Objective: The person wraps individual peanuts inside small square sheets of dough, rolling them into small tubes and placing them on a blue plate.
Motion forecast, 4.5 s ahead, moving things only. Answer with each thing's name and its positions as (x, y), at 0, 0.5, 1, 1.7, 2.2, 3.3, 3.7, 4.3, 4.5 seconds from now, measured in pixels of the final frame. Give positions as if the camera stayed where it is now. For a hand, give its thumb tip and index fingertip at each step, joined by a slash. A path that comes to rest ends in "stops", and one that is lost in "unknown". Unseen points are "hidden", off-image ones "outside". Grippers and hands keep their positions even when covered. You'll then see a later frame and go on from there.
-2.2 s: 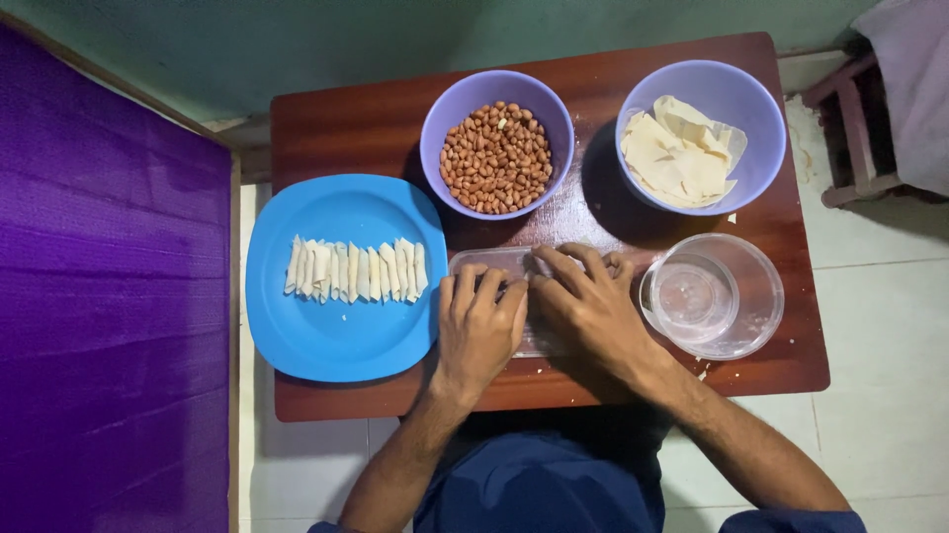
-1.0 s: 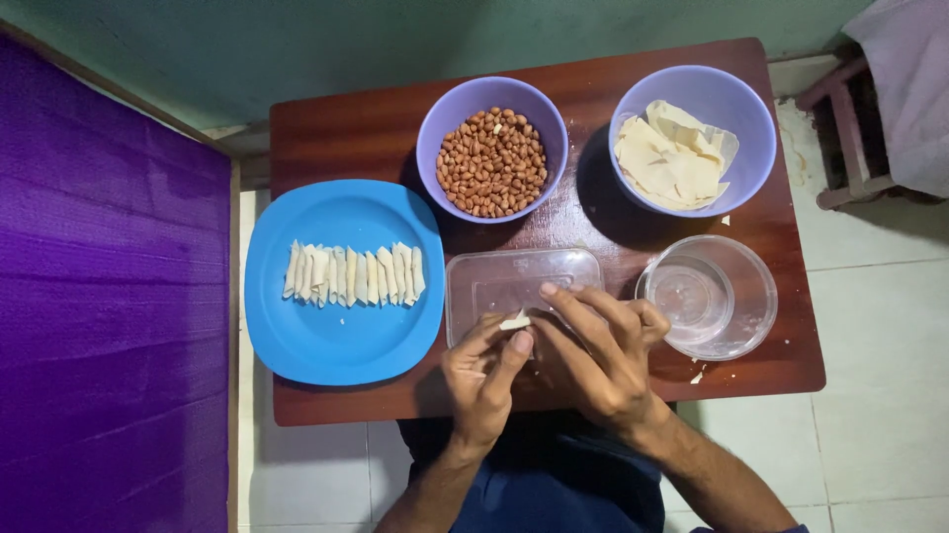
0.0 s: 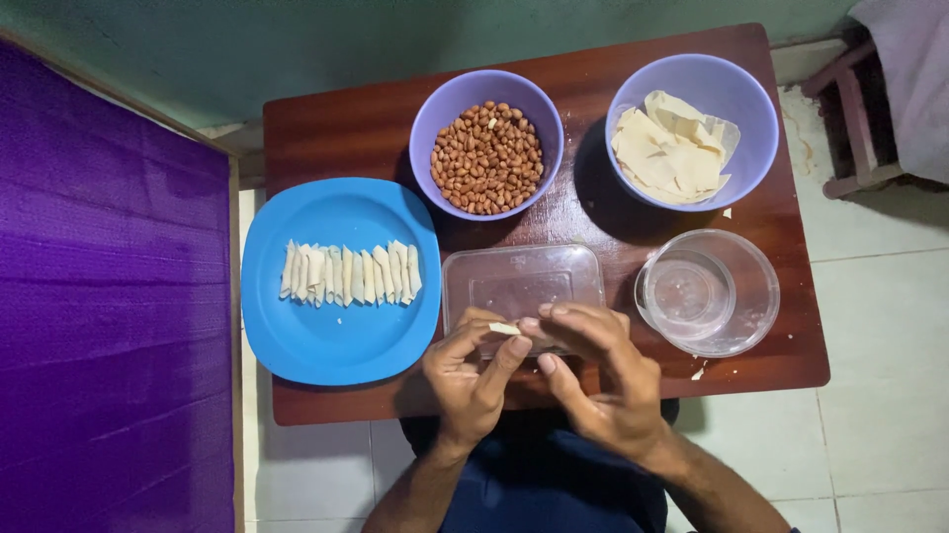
rolled dough tube: (515, 332) (515, 332) (532, 334) (533, 323) (533, 327) (532, 321) (534, 330) stops
left hand: (522, 336)/(522, 334) (527, 339)/(527, 331) (533, 340)/(540, 332) (533, 329)/(547, 318) (541, 339)/(550, 341) (541, 332)/(542, 336) (551, 342)/(539, 333) stops
right hand: (546, 357)/(557, 312) (554, 364)/(576, 318) (577, 376)/(597, 340) (657, 329)/(678, 307) (562, 389)/(577, 374) (550, 379)/(548, 315) (534, 379)/(547, 320) (524, 382)/(542, 324) (524, 374)/(543, 323)

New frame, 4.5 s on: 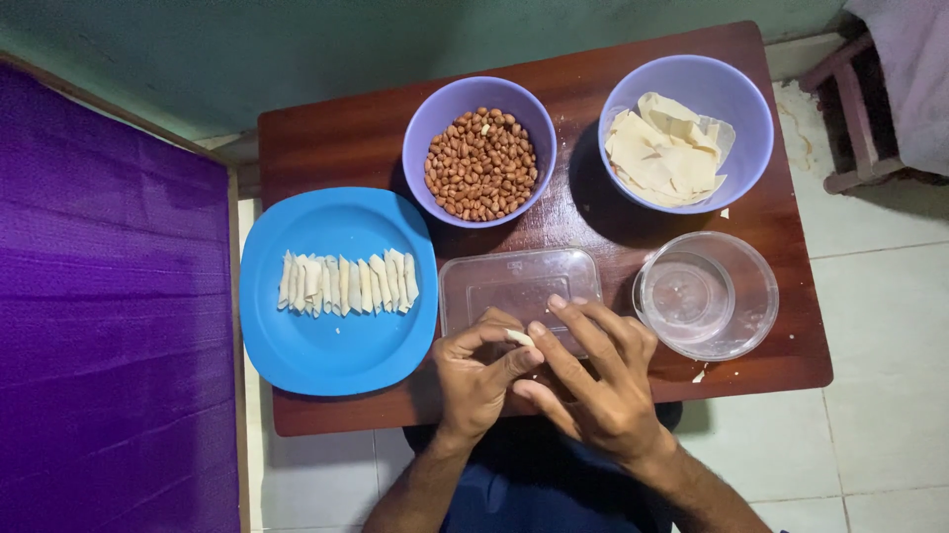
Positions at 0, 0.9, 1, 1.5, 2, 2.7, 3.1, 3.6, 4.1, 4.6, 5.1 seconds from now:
rolled dough tube: (523, 339) (523, 341) (521, 342) (525, 363) (521, 362) (536, 360) stops
left hand: (543, 351)/(534, 345) (539, 355)/(538, 331) (541, 355)/(539, 335) (538, 374)/(533, 359) (536, 368)/(529, 358) (531, 368)/(522, 358) (533, 366)/(514, 338) (533, 362)/(512, 335) (532, 357)/(516, 334) (527, 360)/(511, 336) (525, 359)/(509, 345)
right hand: (518, 382)/(536, 330) (543, 369)/(543, 339) (549, 368)/(544, 341) (542, 372)/(546, 360) (545, 371)/(546, 357) (539, 370)/(530, 349) (545, 369)/(534, 349) (538, 370)/(537, 345) stops

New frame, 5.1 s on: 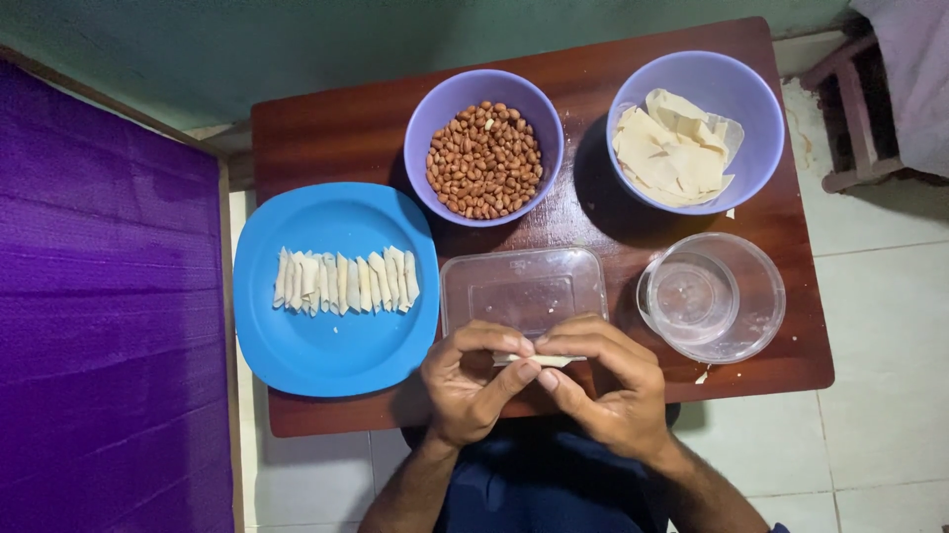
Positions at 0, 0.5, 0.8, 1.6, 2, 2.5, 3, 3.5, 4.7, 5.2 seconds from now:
rolled dough tube: (538, 360) (535, 366) (534, 370) (535, 371) (535, 369) (533, 369) (538, 364) (545, 352) (521, 359) (422, 362)
left hand: (533, 363)/(516, 350) (536, 373)/(518, 346) (537, 376)/(516, 349) (536, 377)/(517, 352) (535, 375)/(517, 349) (527, 372)/(513, 356) (530, 368)/(511, 363) (537, 376)/(523, 385) (506, 379)/(487, 384) (396, 378)/(387, 388)
right hand: (540, 373)/(540, 350) (544, 380)/(538, 365) (543, 386)/(535, 369) (544, 387)/(536, 371) (550, 384)/(544, 348) (538, 382)/(549, 345) (545, 375)/(551, 333) (541, 366)/(542, 331) (519, 374)/(524, 336) (421, 372)/(414, 349)

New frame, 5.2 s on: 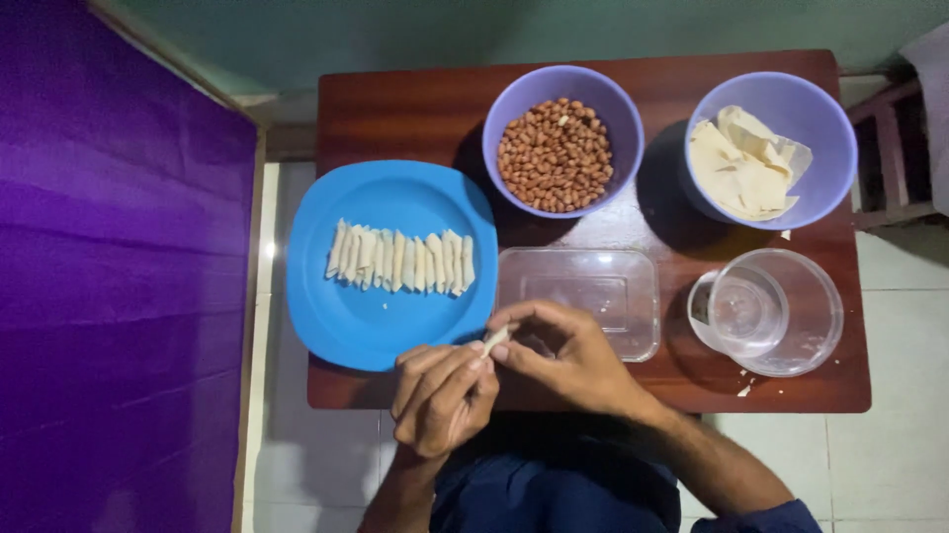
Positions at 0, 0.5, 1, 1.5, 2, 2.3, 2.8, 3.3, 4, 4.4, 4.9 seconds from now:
rolled dough tube: (492, 343) (390, 300) (375, 265) (372, 254) (371, 253) (371, 253) (371, 253) hidden hidden hidden hidden
bunch of dough sheets: (741, 172) (741, 172) (741, 172) (741, 172) (741, 172) (741, 172) (741, 172) (717, 154) (748, 155) (873, 116) (778, 156)
left hand: (481, 353)/(479, 361) (377, 299)/(373, 296) (368, 263)/(359, 256) (370, 258)/(369, 255) (359, 257)/(362, 252) (398, 268)/(397, 267) (544, 325)/(552, 315) (586, 201)/(606, 130) (564, 193)/(571, 155) (558, 174)/(568, 159) (651, 167)/(653, 138)
right hand: (496, 352)/(489, 329) (403, 279)/(393, 265) (380, 245)/(371, 231) (381, 247)/(372, 238) (381, 231)/(376, 229) (410, 281)/(425, 284) (625, 300)/(614, 272) (709, 187)/(713, 137) (742, 184)/(746, 171) (845, 144)/(843, 126) (760, 200)/(750, 168)

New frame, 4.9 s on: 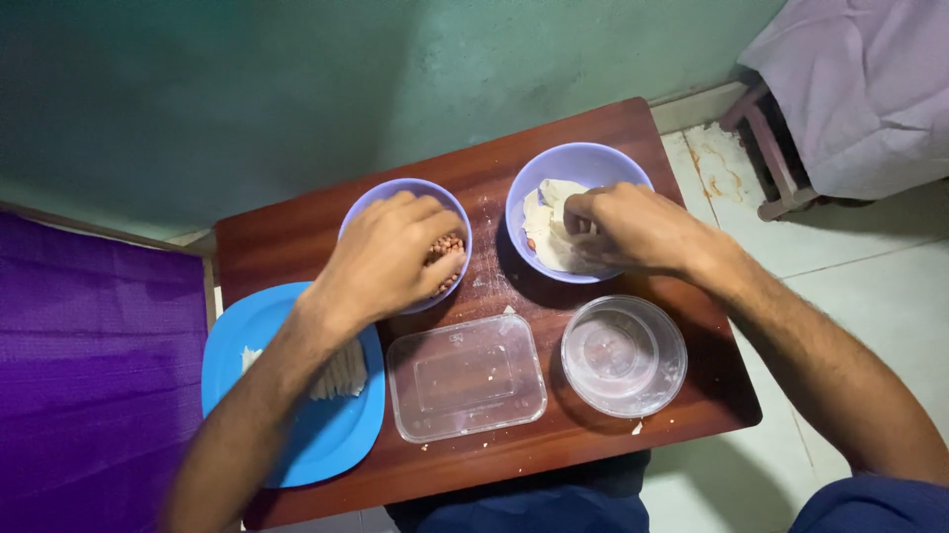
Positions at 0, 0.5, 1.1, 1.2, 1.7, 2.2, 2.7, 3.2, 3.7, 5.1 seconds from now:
small square dough sheet: hidden hidden hidden hidden hidden (567, 222) (595, 212) (598, 202) (591, 203) (585, 210)
bunch of dough sheets: (566, 222) (594, 213) (596, 220) (596, 219) (595, 221) (594, 234) stops
left hand: (461, 257)/(458, 231) (564, 221)/(558, 213) (553, 219)/(558, 209) (552, 218)/(557, 211) (546, 218)/(557, 202) (555, 208)/(567, 194) (562, 243)/(578, 199) (579, 199)/(583, 198) (570, 204)/(578, 187) (572, 214)/(561, 141)
right hand: (587, 252)/(574, 224) (616, 198)/(603, 175) (618, 210)/(604, 188) (618, 209)/(604, 189) (615, 218)/(607, 197) (593, 227)/(576, 183) (617, 202)/(602, 198) (622, 204)/(609, 181) (608, 207)/(594, 192) (610, 215)/(615, 161)

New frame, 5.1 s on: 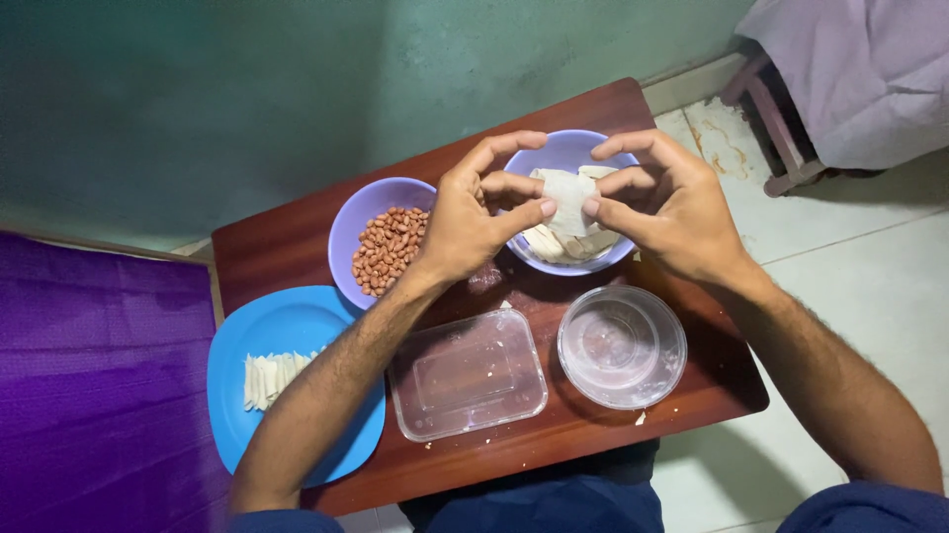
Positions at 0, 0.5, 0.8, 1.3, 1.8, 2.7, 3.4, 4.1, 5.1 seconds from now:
small square dough sheet: (568, 203) (563, 204) (564, 196) (538, 185) (517, 188) (530, 208) (506, 179) (331, 220) (462, 225)
bunch of dough sheets: (568, 237) (568, 237) (568, 237) (568, 237) (559, 229) (589, 199) (556, 234) (541, 222) (541, 222)
left hand: (555, 208)/(539, 133) (553, 224)/(545, 150) (542, 199)/(536, 140) (532, 183)/(537, 133) (502, 187)/(518, 177) (542, 233)/(549, 186) (499, 176)/(511, 151) (338, 207)/(334, 189) (470, 218)/(485, 197)
right hand: (594, 206)/(597, 150) (585, 205)/(587, 154) (587, 195)/(588, 148) (583, 192)/(562, 171) (574, 219)/(580, 209) (603, 216)/(609, 192) (539, 209)/(553, 199) (445, 243)/(449, 234) (572, 198)/(572, 183)

